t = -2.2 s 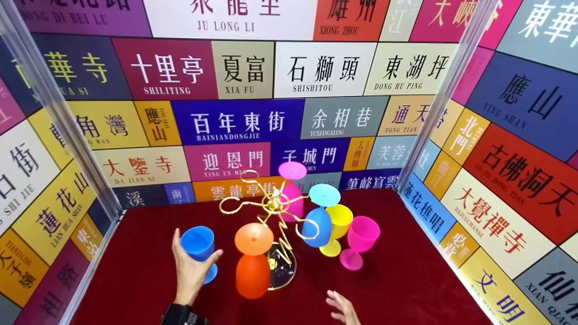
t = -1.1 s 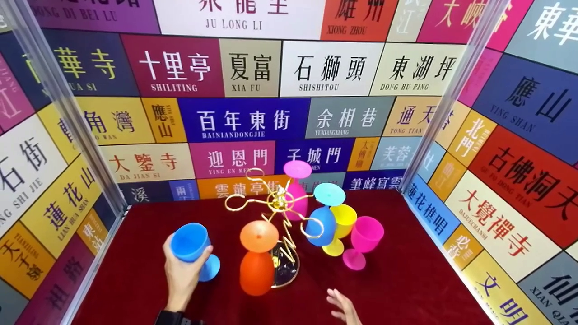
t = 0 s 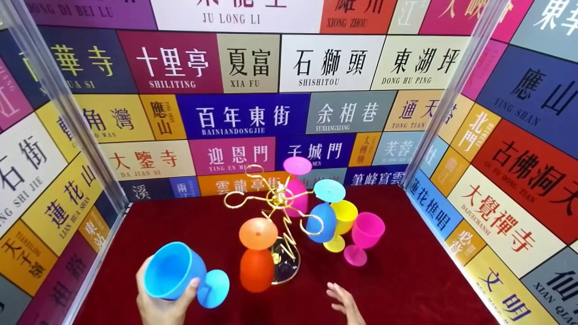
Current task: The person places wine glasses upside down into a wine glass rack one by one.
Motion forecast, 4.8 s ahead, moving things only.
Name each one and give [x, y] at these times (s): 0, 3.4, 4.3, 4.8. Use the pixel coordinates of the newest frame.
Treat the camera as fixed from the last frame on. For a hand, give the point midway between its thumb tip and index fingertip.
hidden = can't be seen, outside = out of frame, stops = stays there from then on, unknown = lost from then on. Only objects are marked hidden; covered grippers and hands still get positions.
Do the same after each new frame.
blue plastic wine glass: [181, 274] hidden [280, 309] [284, 309]

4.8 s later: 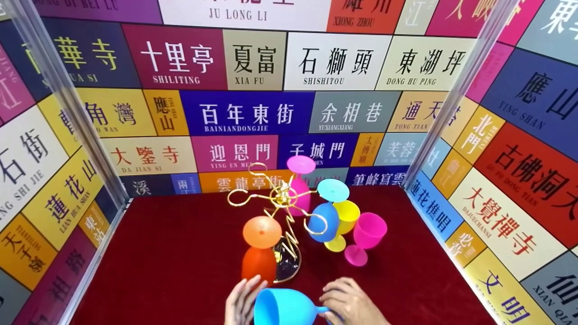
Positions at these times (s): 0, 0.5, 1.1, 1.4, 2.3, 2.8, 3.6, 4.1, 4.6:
right hand: [325, 304] [332, 292] [342, 284] [342, 279] [337, 270] [333, 271] [323, 280] [318, 284] [312, 283]

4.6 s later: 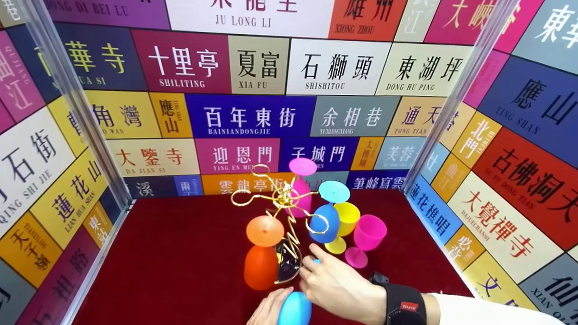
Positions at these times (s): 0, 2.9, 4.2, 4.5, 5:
blue plastic wine glass: [296, 308] [300, 289] [297, 242] [299, 239] [303, 239]
left hand: [305, 302] [288, 291] [258, 302] stops
right hand: [313, 281] [298, 281] [299, 237] [302, 235] [306, 234]

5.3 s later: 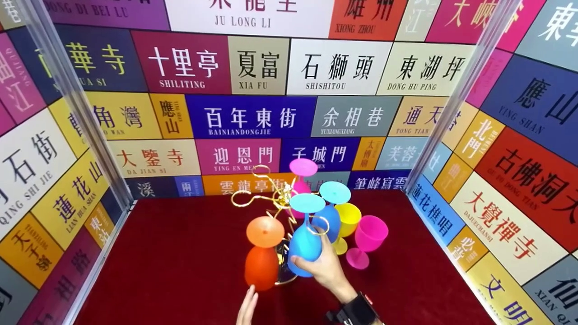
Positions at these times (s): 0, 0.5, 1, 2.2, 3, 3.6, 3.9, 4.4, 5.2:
blue plastic wine glass: [305, 241] [312, 243] [317, 246] [317, 256] stops
right hand: [307, 236] [315, 236] [319, 239] [319, 251] [335, 255] [340, 234] [319, 200] [294, 161] [277, 183]

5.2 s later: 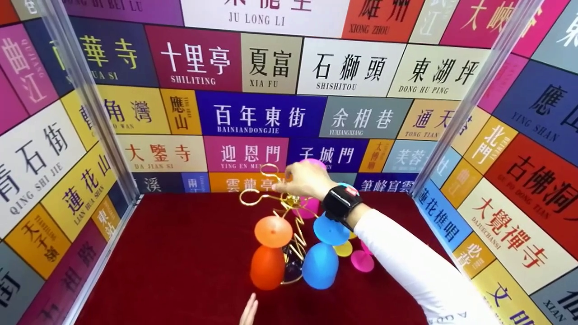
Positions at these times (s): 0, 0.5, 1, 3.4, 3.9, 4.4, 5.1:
right hand: [286, 182] [299, 190] [299, 188] [303, 184] [304, 185] [301, 187] [293, 177]

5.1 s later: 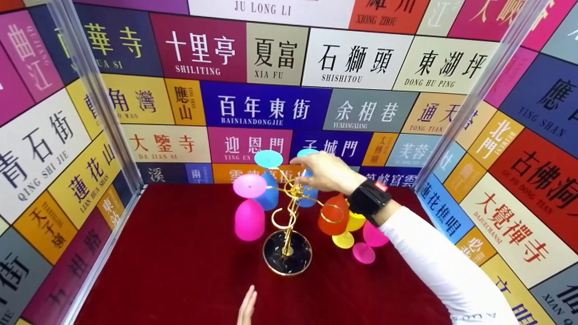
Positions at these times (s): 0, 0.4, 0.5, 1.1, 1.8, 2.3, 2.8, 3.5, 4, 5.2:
magenta plastic wine glass: [374, 236] [374, 236] [374, 236] [374, 236] [374, 236] [374, 236] [374, 236] [385, 227] [393, 227] [389, 248]
left hand: [260, 301] [263, 302] [265, 303] [276, 300] [292, 300] [294, 305] [294, 306] [291, 305] [290, 302] [296, 294]
right hand: [297, 169] [316, 162] [325, 171] [335, 264] [340, 287] [375, 244] [391, 214] [385, 216] [394, 219] [382, 242]

